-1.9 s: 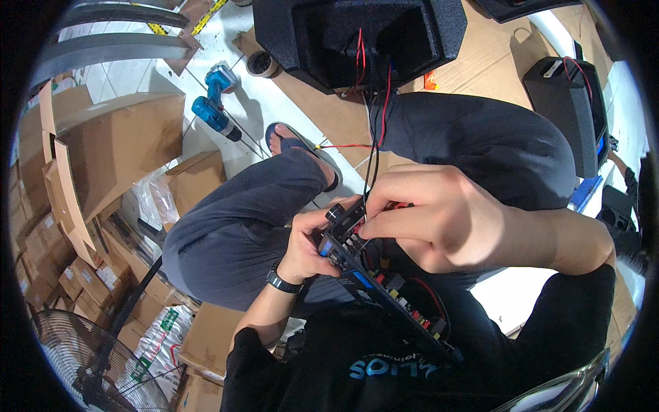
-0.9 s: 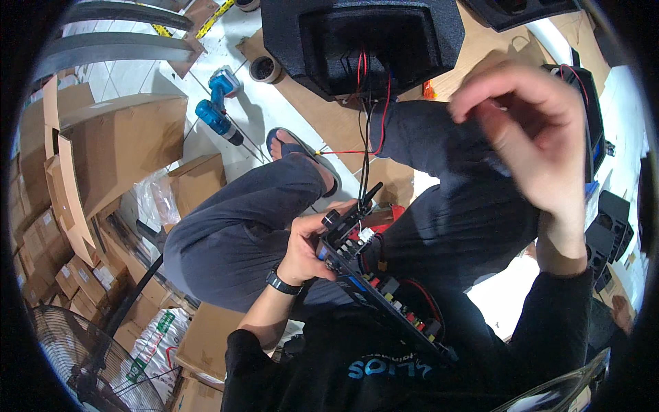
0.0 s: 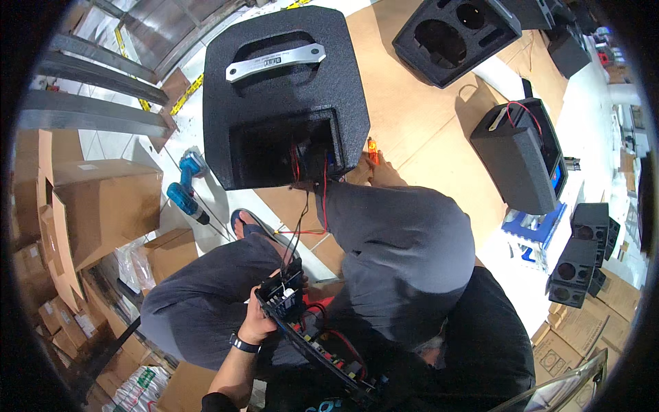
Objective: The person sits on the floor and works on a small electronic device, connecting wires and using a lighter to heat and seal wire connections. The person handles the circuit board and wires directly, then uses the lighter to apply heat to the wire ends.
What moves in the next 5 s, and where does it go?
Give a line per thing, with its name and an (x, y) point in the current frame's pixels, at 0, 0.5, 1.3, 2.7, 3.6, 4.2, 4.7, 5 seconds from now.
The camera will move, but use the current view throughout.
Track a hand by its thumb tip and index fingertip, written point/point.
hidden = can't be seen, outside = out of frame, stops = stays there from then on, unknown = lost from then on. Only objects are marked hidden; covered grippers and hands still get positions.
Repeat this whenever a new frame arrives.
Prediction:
black amplifier panel with circuit board: (311, 332) (280, 322) (303, 326) (306, 349) stops
orange glue tube: (373, 152) (376, 151) (418, 145) (206, 344) (215, 344) (223, 341) (228, 340) (237, 338)
left hand: (282, 307)/(294, 275) (244, 276)/(263, 264) (271, 302)/(287, 264) (289, 355)/(297, 284) (292, 355)/(300, 285) stops
right hand: (373, 177)/(371, 161) (372, 176)/(369, 152) (422, 139)/(421, 135) (325, 303)/(309, 294) (325, 305)/(309, 297) (326, 307)/(311, 300) (329, 306)/(313, 301) (335, 308)/(321, 302)

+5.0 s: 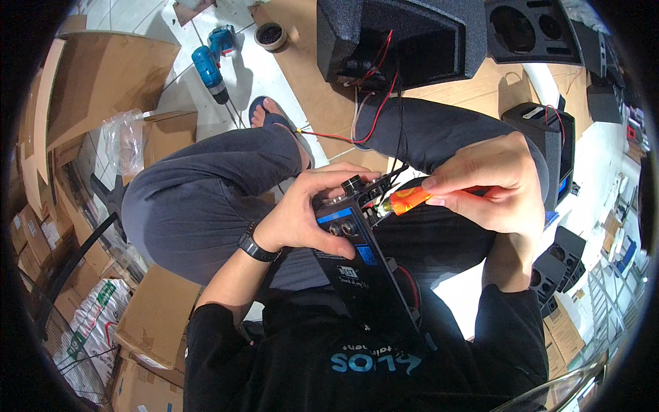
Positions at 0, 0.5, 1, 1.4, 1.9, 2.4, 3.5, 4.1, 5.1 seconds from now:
orange glue tube: (427, 193) (426, 190) (416, 193) (417, 194) (431, 192) (460, 196) (438, 208) (443, 221) (637, 185)
right hand: (437, 202)/(433, 189) (437, 197)/(429, 182) (438, 197)/(431, 186) (440, 199)/(431, 186) (443, 198)/(436, 185) (454, 196)/(452, 180) (440, 201)/(437, 184) (447, 207)/(446, 189) (605, 184)/(614, 159)

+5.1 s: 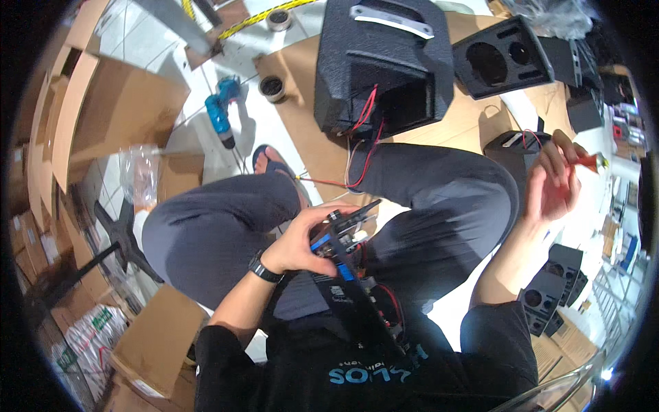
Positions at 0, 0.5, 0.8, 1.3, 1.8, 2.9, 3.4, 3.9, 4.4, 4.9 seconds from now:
black amplifier panel with circuit board: (358, 274) (324, 254) (323, 234) (339, 203) (331, 182) (316, 181) (330, 204) (372, 254) (382, 263) (382, 261)
orange glue tube: (585, 162) (417, 139) stops
thin black cable: (380, 169) (380, 169) (380, 169) (380, 169) (342, 137) (327, 130) (335, 132) (385, 143) (396, 161) (396, 161)
left hand: (336, 279)/(356, 209) (302, 269)/(313, 187) (301, 255)/(298, 159) (320, 226)/(316, 127) (323, 205)/(299, 115) (312, 202)/(278, 119) (315, 223)/(291, 124) (353, 249)/(366, 166) (370, 250)/(392, 216) (388, 243)/(401, 205)
right hand: (568, 178)/(573, 153) (423, 146)/(424, 145) (420, 142)/(422, 144) (501, 109)/(495, 101) (385, 159)/(371, 149) (380, 172)/(361, 163) (400, 131)/(387, 119) (430, 136)/(421, 125) (441, 119)/(435, 109) (407, 112)/(395, 100)

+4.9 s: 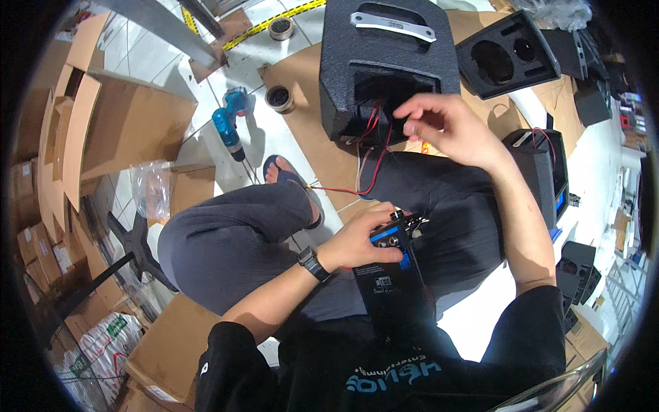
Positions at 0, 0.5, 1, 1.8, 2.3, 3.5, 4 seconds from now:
black amplifier panel with circuit board: (393, 276) (401, 277) (397, 275) (297, 232) (297, 180) stops
red wire with white connector: (371, 122) (366, 130) (384, 105) (340, 143) (332, 123) (340, 130) (348, 134)
left hand: (399, 258)/(411, 220) (404, 252)/(400, 229) (394, 244)/(391, 225) (306, 281)/(296, 166) (303, 203)/(304, 154) (300, 202)/(305, 177) (303, 197)/(309, 184)
right hand: (415, 126)/(402, 114) (391, 137)/(373, 127) (375, 146)/(370, 140) (345, 143)/(347, 139) (363, 120)/(351, 124) (368, 128)/(358, 138) (381, 131)/(363, 135)

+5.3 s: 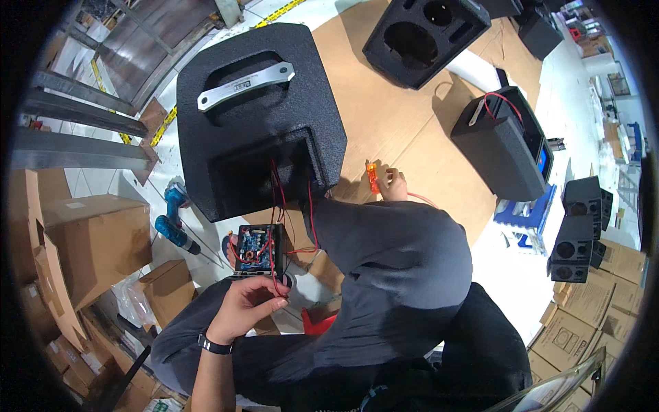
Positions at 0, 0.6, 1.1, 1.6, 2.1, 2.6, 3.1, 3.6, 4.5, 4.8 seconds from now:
orange glue tube: (372, 178) (368, 181) (469, 170) hidden (191, 372) (181, 378) (171, 379) (176, 369) (175, 364) (177, 364)
red wire with white connector: (272, 232) (270, 226) (264, 212) (250, 221) (239, 228) (230, 227) (248, 219) (254, 212) stops
left hand: (283, 303)/(284, 293) (288, 298)/(287, 289) (281, 275)/(278, 266) (256, 264)/(243, 245) (259, 267)/(258, 250) (247, 257)/(245, 241) (242, 244)/(239, 235) (247, 241)/(252, 232) stops
right hand: (376, 178)/(385, 168) (363, 190)/(372, 186) (415, 161)/(415, 150) (338, 253)/(325, 239) (321, 272)/(314, 264) (317, 267)/(309, 254) (295, 261)/(297, 252) stops

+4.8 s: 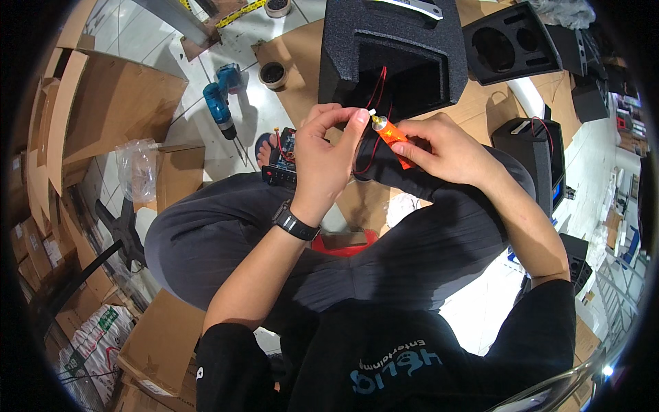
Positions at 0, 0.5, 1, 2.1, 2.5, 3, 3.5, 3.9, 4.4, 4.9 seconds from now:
orange glue tube: (393, 141) (394, 141) (395, 143) (395, 146) (397, 146) (406, 142) (415, 139) (406, 143) stops
right hand: (396, 148)/(396, 144) (397, 147)/(397, 143) (397, 149)/(399, 145) (397, 152)/(399, 148) (399, 153)/(403, 150) (407, 149)/(415, 149) stops

